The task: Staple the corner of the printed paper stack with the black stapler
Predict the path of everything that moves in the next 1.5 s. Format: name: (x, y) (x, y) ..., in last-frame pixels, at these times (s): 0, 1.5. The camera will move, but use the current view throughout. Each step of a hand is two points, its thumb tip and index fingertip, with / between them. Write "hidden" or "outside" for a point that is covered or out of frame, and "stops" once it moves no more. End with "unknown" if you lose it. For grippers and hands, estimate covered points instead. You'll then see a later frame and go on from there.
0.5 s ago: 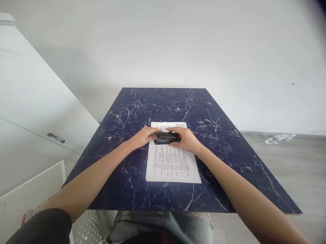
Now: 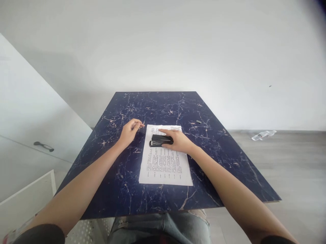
black stapler: (161, 140) (208, 146)
printed paper stack: (165, 157) (214, 160)
left hand: (142, 124)/(143, 124) (147, 132)/(144, 123)
right hand: (163, 145)/(159, 131) (151, 134)/(153, 125)

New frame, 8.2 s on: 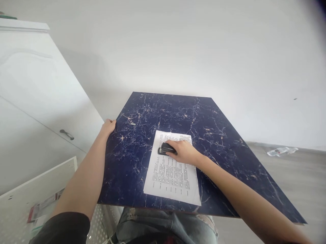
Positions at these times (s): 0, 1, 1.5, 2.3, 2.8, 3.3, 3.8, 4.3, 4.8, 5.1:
black stapler: (168, 149) (204, 136) (197, 138) (190, 136) (188, 136) (187, 136) (187, 136) (187, 136) stops
left hand: (114, 119)/(113, 121) (167, 136)/(172, 135) stops
right hand: (168, 153)/(167, 147) (202, 140)/(202, 138) (193, 141)/(191, 138) (191, 129)/(192, 137) (189, 130)/(192, 138) (189, 130)/(192, 138) (188, 130)/(192, 138) (188, 130)/(193, 138) (187, 132)/(187, 135) (184, 133)/(185, 136)

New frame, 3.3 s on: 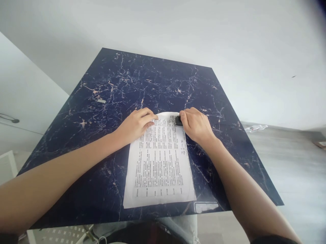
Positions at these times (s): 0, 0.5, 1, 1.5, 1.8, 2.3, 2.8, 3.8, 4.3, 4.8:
black stapler: (179, 121) (179, 121) (179, 121) (177, 121) (175, 121) (189, 118) (203, 108) (158, 133) (157, 132) (158, 126)
printed paper stack: (160, 159) (160, 159) (159, 159) (159, 159) (159, 159) (161, 160) (160, 152) (164, 156) stops
left hand: (152, 122)/(158, 121) (152, 122)/(158, 121) (152, 122)/(159, 121) (152, 122)/(158, 121) (152, 121)/(158, 121) (152, 122)/(158, 120) (158, 136)/(161, 123) (123, 93)/(144, 102) (124, 93)/(143, 102) (113, 87)/(131, 91)
right hand: (182, 113)/(186, 124) (181, 112)/(186, 124) (181, 112)/(187, 123) (179, 115)/(179, 119) (176, 116)/(176, 120) (186, 121)/(188, 118) (205, 112)/(207, 105) (174, 135)/(166, 134) (175, 133)/(169, 130) (163, 136)/(166, 135)

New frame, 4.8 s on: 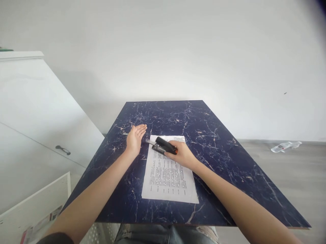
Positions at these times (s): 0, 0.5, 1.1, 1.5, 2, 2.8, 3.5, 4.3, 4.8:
black stapler: (165, 146) (164, 143) (164, 150) (166, 154) (164, 152) stops
left hand: (135, 125)/(145, 125) (146, 133)/(155, 133) (141, 133)/(148, 132) (166, 156)/(164, 149) (141, 131)/(142, 130) (144, 134)/(143, 133) (154, 149)/(153, 145) (152, 152)/(153, 149) (152, 152)/(153, 148)
right hand: (167, 152)/(168, 151) (170, 149)/(161, 147) (166, 156)/(166, 153) (167, 155)/(161, 147) (184, 136)/(179, 134) (206, 131)/(206, 131) (190, 132)/(188, 131) (164, 160)/(161, 150) (164, 158)/(162, 151)

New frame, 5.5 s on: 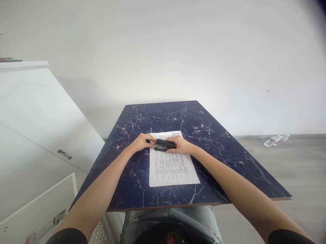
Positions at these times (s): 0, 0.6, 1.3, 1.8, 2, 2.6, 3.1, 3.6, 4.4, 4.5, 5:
black stapler: (165, 145) (166, 146) (209, 146) (213, 146) (213, 146) (213, 146) (168, 146) (140, 150) stops
printed paper stack: (172, 159) (174, 161) (214, 160) (215, 160) (215, 160) (215, 160) (174, 160) (139, 164) stops
small strip of staples: hidden hidden hidden hidden hidden hidden hidden hidden (174, 121) (165, 123) (139, 132)
left hand: (156, 148)/(157, 143) (160, 146)/(160, 143) (158, 135)/(158, 139) (145, 131)/(142, 128) (143, 132)/(136, 128) (134, 129)/(129, 126) (115, 133)/(112, 138) stops
right hand: (166, 152)/(165, 147) (169, 151)/(166, 147) (207, 150)/(208, 148) (222, 128)/(225, 133) (221, 132)/(223, 135) (218, 146)/(206, 138) (166, 151)/(164, 145) (139, 141)/(139, 137) (175, 124)/(173, 122) (165, 125)/(164, 121) (138, 129)/(139, 127)

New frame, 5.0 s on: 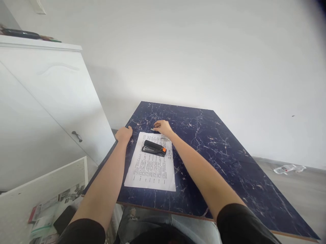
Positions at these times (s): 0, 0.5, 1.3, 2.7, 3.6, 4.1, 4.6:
black stapler: (154, 148) (154, 148) (154, 148) (183, 154) (214, 139) (211, 148) (208, 148)
printed paper stack: (152, 161) (152, 161) (152, 161) (186, 170) (185, 168) (180, 172) (183, 171)
left hand: (129, 127)/(126, 131) (130, 127)/(126, 131) (131, 126)/(127, 130) (130, 127)/(124, 129) (172, 141)/(177, 139) (173, 138)/(176, 140) (175, 140)/(178, 142)
right hand: (153, 127)/(154, 125) (224, 140)/(225, 145) (220, 140)/(222, 144) (185, 160)/(184, 156) (212, 139)/(209, 134) (209, 146)/(205, 142) (204, 148)/(199, 140)

